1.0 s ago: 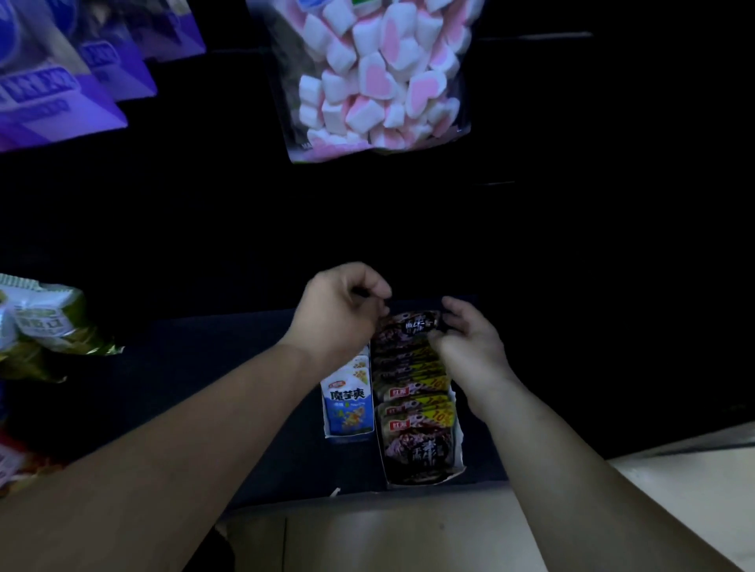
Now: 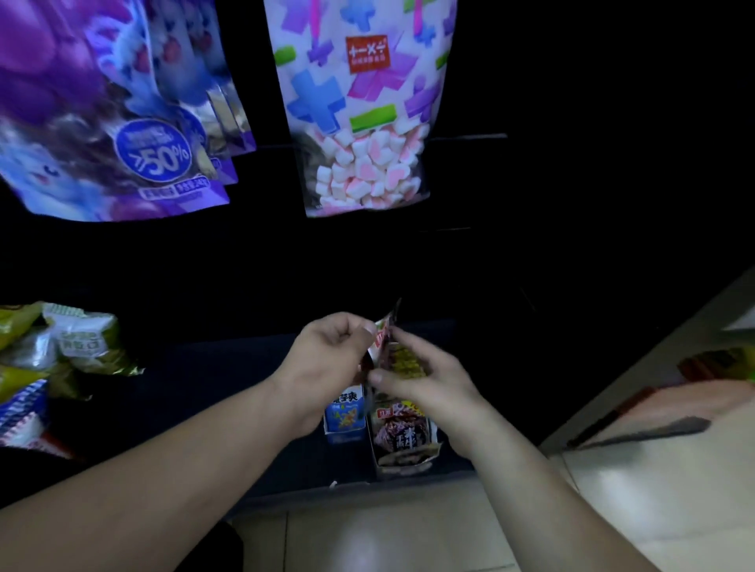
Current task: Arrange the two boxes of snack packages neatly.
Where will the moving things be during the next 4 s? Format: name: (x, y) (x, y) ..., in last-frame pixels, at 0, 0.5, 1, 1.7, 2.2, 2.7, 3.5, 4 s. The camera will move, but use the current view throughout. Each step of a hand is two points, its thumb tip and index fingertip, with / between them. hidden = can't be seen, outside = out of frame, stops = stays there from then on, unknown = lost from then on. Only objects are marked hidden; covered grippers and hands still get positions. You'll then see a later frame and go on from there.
dark brown snack packet: (382, 339) (393, 407) (399, 417) (393, 422) (399, 430) (399, 423) stops
box of dark brown snack packets: (402, 416) (402, 416) (402, 416) (402, 416) (400, 405) stops
box of blue and white snack packets: (344, 409) (344, 409) (344, 409) (344, 409) (344, 409) (343, 382) (343, 401) (342, 396)
left hand: (374, 331)/(383, 347) (375, 393)/(363, 376) (358, 435)/(373, 408) (359, 437)/(372, 402) (389, 452)/(379, 433) (357, 442)/(354, 431) (337, 451)/(336, 430) (346, 432)/(338, 394)
right hand: (368, 377)/(384, 330) (414, 391)/(408, 383) (420, 399)/(415, 400) (401, 398)/(396, 382) (414, 402)/(427, 390) (379, 477)/(376, 418) (382, 461)/(396, 401) (378, 461)/(390, 394)

